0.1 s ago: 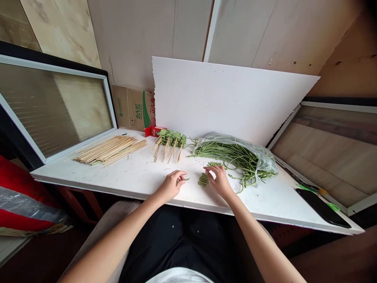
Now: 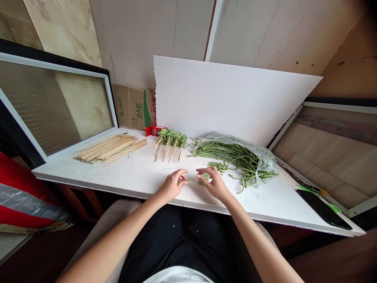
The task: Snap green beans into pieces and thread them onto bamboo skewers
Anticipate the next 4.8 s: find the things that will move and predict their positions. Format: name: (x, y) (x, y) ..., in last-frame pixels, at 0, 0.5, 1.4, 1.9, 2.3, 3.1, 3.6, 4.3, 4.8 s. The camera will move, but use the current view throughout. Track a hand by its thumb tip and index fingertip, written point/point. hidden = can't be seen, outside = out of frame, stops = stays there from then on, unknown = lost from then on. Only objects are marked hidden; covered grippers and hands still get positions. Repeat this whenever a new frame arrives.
green bean: (187, 179) (189, 180) (189, 187) (179, 187) (182, 179) (188, 177) (191, 182) (188, 190) (185, 189)
left hand: (186, 181)/(189, 173) (187, 182)/(191, 176) (191, 187)/(194, 191) (188, 176)/(188, 180) (182, 168)/(180, 172) (192, 177)/(186, 170) (192, 182)/(193, 185) (198, 181)/(195, 187) (196, 181)/(195, 185)
right hand: (199, 176)/(196, 171) (193, 181)/(192, 179) (192, 185)/(193, 188) (198, 172)/(197, 172) (207, 168)/(205, 169) (196, 179)/(194, 181) stops

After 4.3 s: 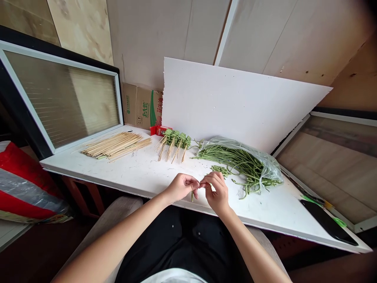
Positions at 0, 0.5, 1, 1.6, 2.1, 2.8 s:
green bean: (193, 193) (189, 191) (188, 188) (192, 180) (194, 179) (195, 185)
left hand: (203, 183)/(200, 190) (201, 184)/(200, 188) (197, 182)/(198, 186) (191, 173)/(188, 174) (197, 181)/(195, 177) (192, 183)/(197, 188)
right hand: (205, 182)/(200, 184) (203, 183)/(199, 184) (212, 173)/(211, 174) (212, 174)/(209, 173) (201, 181)/(199, 179) (203, 183)/(197, 185)

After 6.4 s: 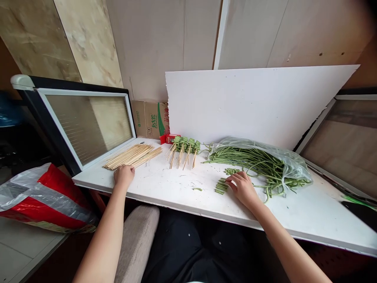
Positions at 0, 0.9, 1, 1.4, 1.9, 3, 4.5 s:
bamboo skewer: hidden hidden hidden (141, 157) (187, 163) (208, 174) (207, 175)
short green bean piece: (227, 180) (228, 178) (228, 177) (230, 173) (249, 167) (244, 169) (243, 170)
right hand: (227, 181)/(226, 182) (229, 178)/(227, 178) (229, 178)/(228, 178) (231, 175)/(229, 172) (249, 168)/(246, 167) (250, 170)/(243, 168) (247, 172)/(244, 170)

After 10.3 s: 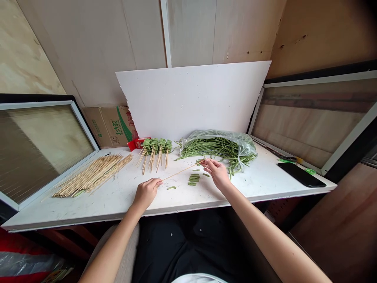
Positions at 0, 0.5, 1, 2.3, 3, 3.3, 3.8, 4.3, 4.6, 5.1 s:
bamboo skewer: (179, 172) (178, 172) (178, 173) (179, 175) (170, 168) (170, 167) (178, 170) stops
short green bean piece: (204, 162) (197, 164) (195, 165) (190, 169) (180, 162) (178, 163) (181, 169) stops
short green bean piece: (206, 175) (206, 175) (206, 175) (206, 175) (206, 175) (206, 175) (205, 163) stops
left hand: (159, 183)/(162, 183) (153, 185)/(160, 184) (153, 186)/(161, 185) (157, 186)/(163, 186) (152, 186)/(160, 180) (150, 186)/(159, 179) (153, 183)/(161, 181) stops
right hand: (207, 159)/(204, 161) (201, 163)/(197, 165) (197, 165)/(195, 167) (191, 169)/(190, 172) (202, 166)/(201, 167) (205, 176)/(207, 175) (207, 163)/(205, 164) stops

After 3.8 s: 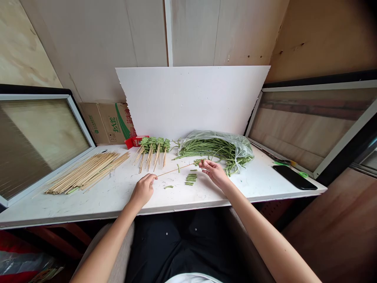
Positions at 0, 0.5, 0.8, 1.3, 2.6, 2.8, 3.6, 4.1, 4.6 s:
short green bean piece: (203, 163) (202, 164) (202, 164) (201, 164) (199, 166) (199, 166) (201, 163) (195, 168) (190, 169)
right hand: (205, 163)/(202, 164) (204, 164)/(201, 164) (204, 164)/(201, 165) (203, 164)/(200, 164) (202, 165)/(199, 165) (201, 165)/(198, 165) (203, 161)/(200, 163) (195, 166)/(194, 168) (191, 168)/(189, 171)

